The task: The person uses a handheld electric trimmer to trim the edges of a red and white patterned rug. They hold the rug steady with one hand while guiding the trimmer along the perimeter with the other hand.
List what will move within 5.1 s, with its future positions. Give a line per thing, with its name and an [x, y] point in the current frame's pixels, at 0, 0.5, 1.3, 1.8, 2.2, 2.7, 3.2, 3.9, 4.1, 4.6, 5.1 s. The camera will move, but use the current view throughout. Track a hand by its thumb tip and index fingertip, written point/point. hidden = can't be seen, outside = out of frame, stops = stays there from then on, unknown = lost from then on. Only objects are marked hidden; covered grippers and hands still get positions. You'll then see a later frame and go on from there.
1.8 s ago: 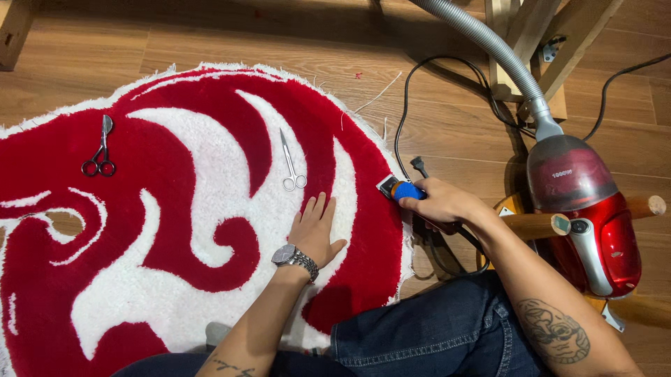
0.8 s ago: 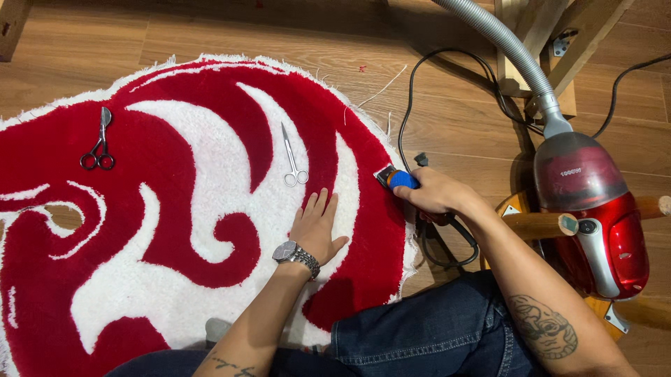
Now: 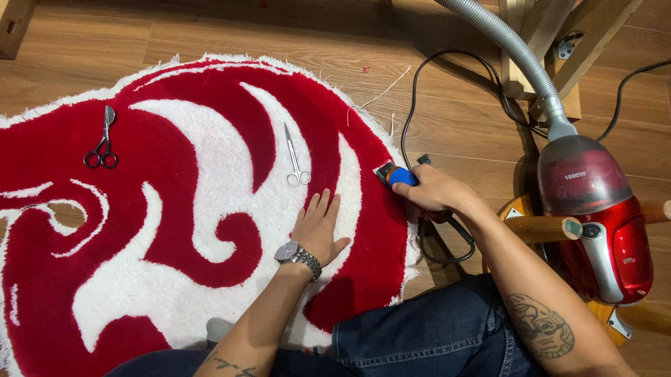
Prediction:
corded electric trimmer with blue grip: [411, 183] [407, 178] [421, 190] [417, 184] [414, 181] [413, 180] [415, 173] [416, 183] [416, 181] [419, 180] [450, 156]
right hand: [393, 190]/[407, 185] [390, 182]/[405, 175] [410, 186]/[420, 192] [407, 182]/[417, 187] [405, 184]/[415, 185] [398, 183]/[410, 182] [398, 181]/[414, 183] [406, 179]/[416, 183] [406, 179]/[416, 180] [396, 190]/[416, 177] [433, 171]/[429, 146]

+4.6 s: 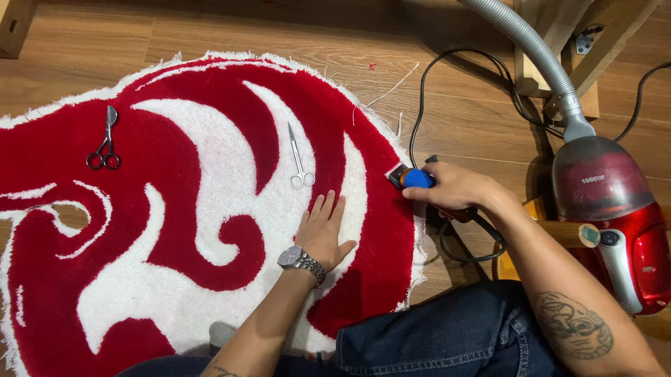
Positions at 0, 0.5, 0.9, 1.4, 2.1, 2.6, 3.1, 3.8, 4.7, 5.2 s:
corded electric trimmer with blue grip: [427, 183] [459, 159] [443, 148] [442, 149] [438, 148] [438, 148] [445, 157] [441, 156] stops
right hand: [403, 194]/[423, 179] [441, 174]/[437, 147] [428, 163]/[419, 142] [427, 167]/[418, 144] [424, 167]/[415, 145] [424, 166]/[415, 145] [426, 174]/[423, 155] [420, 172]/[419, 154] stops

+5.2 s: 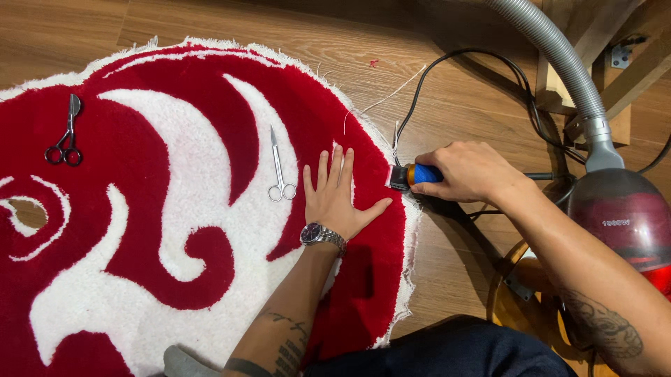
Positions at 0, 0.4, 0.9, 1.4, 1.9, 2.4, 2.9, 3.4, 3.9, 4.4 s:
corded electric trimmer with blue grip: [438, 176] [439, 178] [434, 176] [430, 172] [428, 169] [426, 166] [424, 164] [419, 159] [432, 152] [422, 125]
right hand: [415, 190]/[417, 168] [418, 192]/[420, 170] [416, 188]/[418, 167] [410, 183]/[414, 165] [407, 180]/[411, 160] [403, 177]/[407, 158] [401, 177]/[406, 157] [395, 171]/[402, 150] [428, 172]/[421, 150] [421, 148]/[403, 127]

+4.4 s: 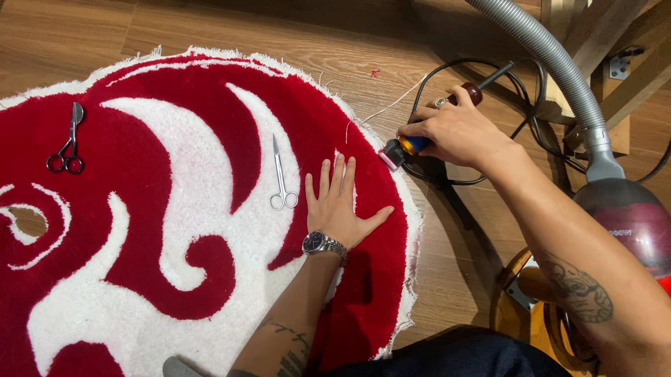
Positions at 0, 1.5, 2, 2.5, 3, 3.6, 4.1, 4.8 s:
corded electric trimmer with blue grip: [424, 134] [413, 126] [411, 128] [410, 130] [410, 131] [409, 133] [407, 136] [434, 153]
right hand: [422, 157]/[404, 136] [417, 142]/[391, 136] [414, 146]/[390, 139] [411, 156]/[388, 140] [410, 157]/[389, 143] [410, 158]/[388, 143] [409, 162]/[386, 147] [414, 175]/[411, 159]

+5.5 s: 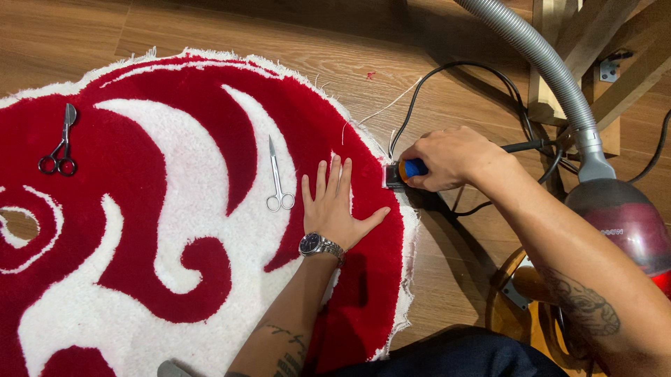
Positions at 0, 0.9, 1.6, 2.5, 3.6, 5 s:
corded electric trimmer with blue grip: [426, 165] [422, 165] [447, 157] [456, 162] [409, 182] [396, 179]
left hand: [388, 210]/[349, 159] [388, 210]/[349, 159] [368, 176]/[363, 167] [309, 129]/[306, 123] [323, 147]/[336, 155] [373, 162]/[379, 169]
right hand: [405, 182]/[408, 169] [403, 179]/[405, 167] [427, 168]/[426, 153] [433, 172]/[432, 158] [386, 195]/[388, 163] [377, 193]/[379, 159]

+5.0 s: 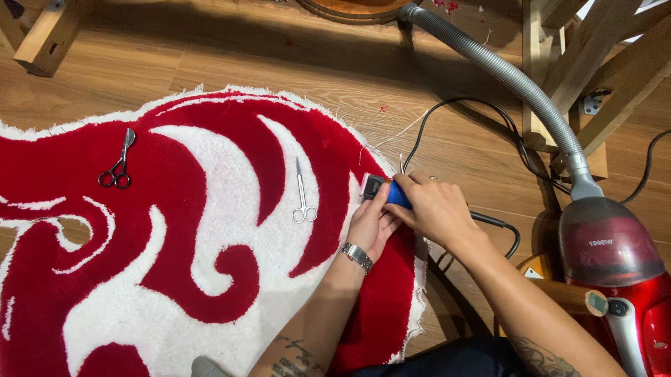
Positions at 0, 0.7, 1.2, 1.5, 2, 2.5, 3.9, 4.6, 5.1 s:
corded electric trimmer with blue grip: [409, 197] [418, 176] [403, 128] [403, 123] [376, 132] [370, 133] [362, 134] [358, 133] [356, 135]
left hand: [389, 181]/[393, 189] [390, 170]/[403, 172] [343, 183]/[340, 166] [342, 175]/[352, 155] [344, 163]/[355, 151] [344, 163]/[353, 152] stops
right hand: [393, 209]/[394, 180] [402, 163]/[414, 166] [388, 130]/[396, 139] [381, 127]/[391, 128] [358, 161]/[369, 133] [360, 162]/[362, 138] [354, 162]/[355, 126] [344, 159]/[348, 131] [343, 162]/[348, 136]

